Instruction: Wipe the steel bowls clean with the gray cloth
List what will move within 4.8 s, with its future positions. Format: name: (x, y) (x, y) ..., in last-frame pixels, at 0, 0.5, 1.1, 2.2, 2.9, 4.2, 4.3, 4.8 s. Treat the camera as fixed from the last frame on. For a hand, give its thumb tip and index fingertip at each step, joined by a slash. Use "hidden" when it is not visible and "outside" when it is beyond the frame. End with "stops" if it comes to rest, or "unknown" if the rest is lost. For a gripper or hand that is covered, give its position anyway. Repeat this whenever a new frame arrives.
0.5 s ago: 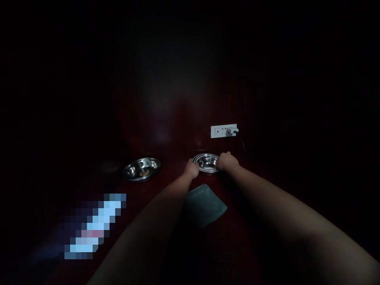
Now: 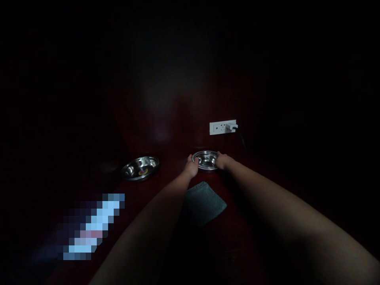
deep steel bowl: (140, 167) (140, 167) (144, 165) (153, 149) (184, 185) (192, 203) (193, 203) (197, 199)
gray cloth: (205, 203) (205, 203) (203, 201) (203, 191) (202, 169) (207, 186) (208, 186) (211, 183)
left hand: (197, 157)/(191, 155) (198, 155)/(191, 154) (146, 175)/(147, 169) (143, 151)/(148, 151) (164, 175)/(169, 175) (171, 188)/(174, 187) (172, 188)/(175, 187) (179, 191)/(183, 189)
right hand: (213, 162)/(217, 154) (216, 155)/(219, 150) (201, 250)/(190, 210) (208, 200)/(203, 199) (200, 180)/(194, 168) (200, 184)/(199, 180) (201, 183)/(199, 180) (203, 177)/(203, 177)

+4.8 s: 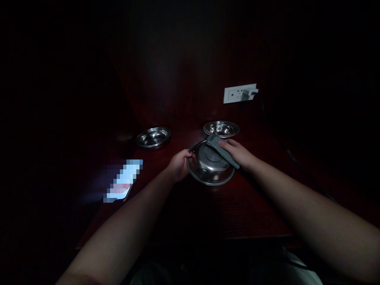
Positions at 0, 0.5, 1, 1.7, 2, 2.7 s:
deep steel bowl: (210, 163) (210, 161) (209, 165) (212, 172) stops
right hand: (218, 142)/(217, 143) (220, 141)/(223, 141) (218, 144)/(213, 145) (215, 150)/(209, 146) (216, 150)/(209, 147) (218, 146)/(221, 148)

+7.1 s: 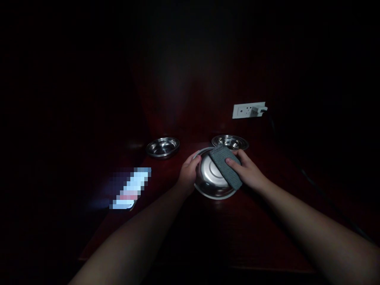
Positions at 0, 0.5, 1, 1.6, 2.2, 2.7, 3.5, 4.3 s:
left hand: (201, 155)/(202, 149) (202, 155)/(203, 150) (203, 156)/(205, 152) (202, 158)/(206, 154) (202, 159)/(205, 155) (205, 161)/(209, 161) stops

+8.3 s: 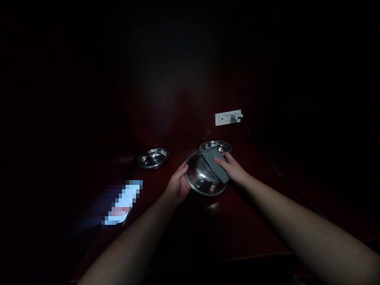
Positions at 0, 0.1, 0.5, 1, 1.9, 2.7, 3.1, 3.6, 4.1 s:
deep steel bowl: (206, 174) (207, 175) (203, 179) (202, 179) (205, 175) (207, 180) (208, 182) (209, 181) (210, 184)
gray cloth: (216, 165) (216, 165) (212, 169) (213, 170) (214, 165) (214, 170) (215, 171) stops
left hand: (189, 165)/(193, 159) (197, 171)/(196, 161) (192, 168)/(192, 165) (191, 166)/(191, 167) (193, 168)/(195, 164) (192, 167)/(196, 165) (194, 168)/(196, 166) (201, 169)/(197, 166) (200, 168)/(199, 166)
right hand: (214, 158)/(217, 158) (214, 158)/(218, 157) (212, 162)/(211, 161) (212, 162)/(208, 160) (214, 159)/(219, 159) (212, 163)/(214, 161) (211, 165)/(212, 161) (209, 167)/(209, 158) (210, 171)/(205, 158)

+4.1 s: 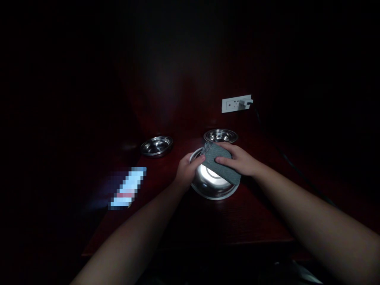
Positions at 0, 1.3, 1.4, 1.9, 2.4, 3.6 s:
gray cloth: (221, 162) (214, 157) stops
left hand: (204, 157)/(203, 155) (198, 154)/(200, 154) (197, 154)/(198, 155) (197, 153)/(198, 153) (197, 153)/(200, 150) (201, 156)/(201, 152)
right hand: (215, 160)/(209, 147) (215, 160)/(215, 148) (215, 159)/(214, 148) (217, 159)/(213, 147) (216, 156)/(213, 146) (220, 162)/(217, 150)

